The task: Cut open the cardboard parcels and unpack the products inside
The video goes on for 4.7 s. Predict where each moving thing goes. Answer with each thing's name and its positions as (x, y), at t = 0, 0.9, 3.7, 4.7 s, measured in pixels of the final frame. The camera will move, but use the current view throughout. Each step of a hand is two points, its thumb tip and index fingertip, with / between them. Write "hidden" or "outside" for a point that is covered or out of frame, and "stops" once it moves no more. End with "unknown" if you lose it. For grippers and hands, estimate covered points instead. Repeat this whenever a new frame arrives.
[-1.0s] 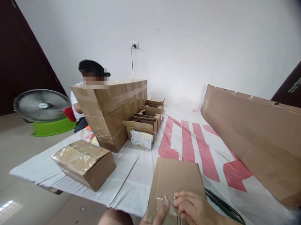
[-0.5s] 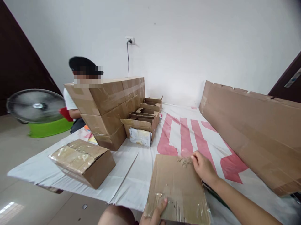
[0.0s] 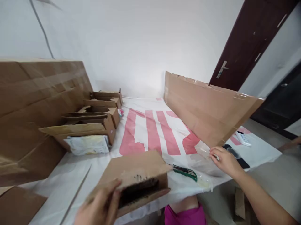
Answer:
brown cardboard parcel: hidden (131, 167) (135, 170) (129, 175)
long strip of clear tape: (205, 152) (212, 163) hidden hidden
right hand: (210, 155)/(209, 158) (198, 181)/(197, 184) unknown

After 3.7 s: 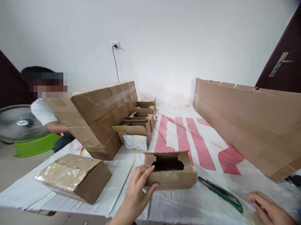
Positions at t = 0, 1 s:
left hand: (154, 180)/(153, 166) (147, 190)/(153, 186)

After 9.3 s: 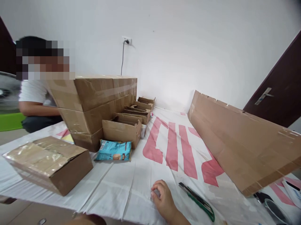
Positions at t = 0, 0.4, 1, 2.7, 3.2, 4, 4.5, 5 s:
cardboard parcel with shiny tape: (49, 164) (49, 164) (49, 164) (49, 164) (49, 164) (161, 187) (160, 191) (164, 189)
green utility knife: (198, 201) (198, 201) (198, 201) (198, 201) (194, 201) (202, 177) (162, 164) (177, 169)
right hand: (154, 194)/(152, 192) (154, 193)/(152, 193) (153, 193)/(152, 194) (190, 198)/(188, 188) (188, 200)/(186, 190) (198, 179)/(197, 169) (155, 170)/(144, 165) (168, 175)/(158, 174)

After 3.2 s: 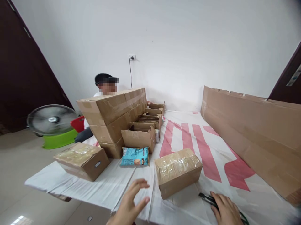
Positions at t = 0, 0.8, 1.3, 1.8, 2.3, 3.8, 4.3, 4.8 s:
cardboard parcel with shiny tape: (178, 172) (181, 190) (180, 193) (184, 192) (186, 194) (190, 195) (191, 195) (188, 195)
green utility knife: (221, 206) (224, 179) (177, 166) (193, 171) (205, 177) (219, 205) stops
yellow snack box: hidden hidden hidden hidden hidden (185, 192) (187, 194) (188, 175)
left hand: (149, 196)/(149, 187) (156, 183)/(155, 188) (157, 187)/(157, 188) (157, 187)/(158, 189) (158, 187)/(161, 187) (162, 202)/(163, 189) (164, 221)/(158, 174) (162, 221)/(158, 174)
right hand: (214, 204)/(209, 193) (220, 182)/(218, 170) (172, 173)/(161, 168) (185, 178)/(175, 177) (197, 180)/(185, 180) (209, 190)/(204, 187) (204, 202)/(190, 186) (211, 184)/(205, 166)

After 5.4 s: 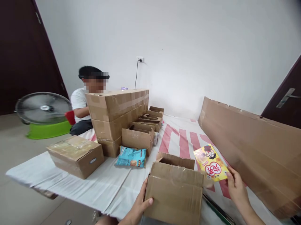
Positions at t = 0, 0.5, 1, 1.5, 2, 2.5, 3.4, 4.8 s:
cardboard parcel with shiny tape: (175, 187) (173, 187) (175, 190) (174, 188) (172, 190) (172, 190) (171, 189) (182, 206)
yellow snack box: (211, 163) (208, 174) (209, 173) (207, 170) stops
left hand: (149, 198)/(152, 176) (150, 197)/(150, 176) (147, 199)/(143, 166) (159, 179)/(160, 170) (159, 180)/(163, 174) (160, 181)/(164, 176) (159, 182)/(163, 177) (164, 221)/(169, 204)
right hand: (228, 172)/(226, 168) (218, 181)/(216, 174) (215, 177)/(211, 168) (194, 188)/(189, 186) (192, 189)/(180, 188) (180, 190)/(178, 192) (182, 166)/(180, 169) (197, 182)/(189, 184)

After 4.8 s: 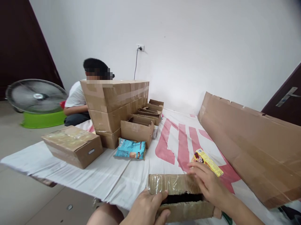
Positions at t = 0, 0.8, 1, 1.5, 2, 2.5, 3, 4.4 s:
cardboard parcel with shiny tape: (181, 197) (179, 197) (180, 197) (180, 194) (179, 193) (176, 189) (174, 189) (179, 198)
small piece of clear tape: hidden hidden hidden (199, 165) (193, 165) (193, 166) (193, 165) (196, 171)
left hand: (163, 210)/(168, 195) (163, 215)/(169, 200) (163, 214)/(169, 199) (163, 208)/(169, 196) (163, 207)/(169, 196) (162, 205)/(168, 194) (162, 206)/(168, 184) (162, 219)/(171, 195)
right hand: (197, 175)/(188, 177) (196, 175)/(194, 181) (192, 171)/(190, 179) (194, 158)/(191, 162) (190, 159)/(186, 164) (190, 160)/(187, 163) (189, 160)/(188, 163) (192, 166)/(189, 173)

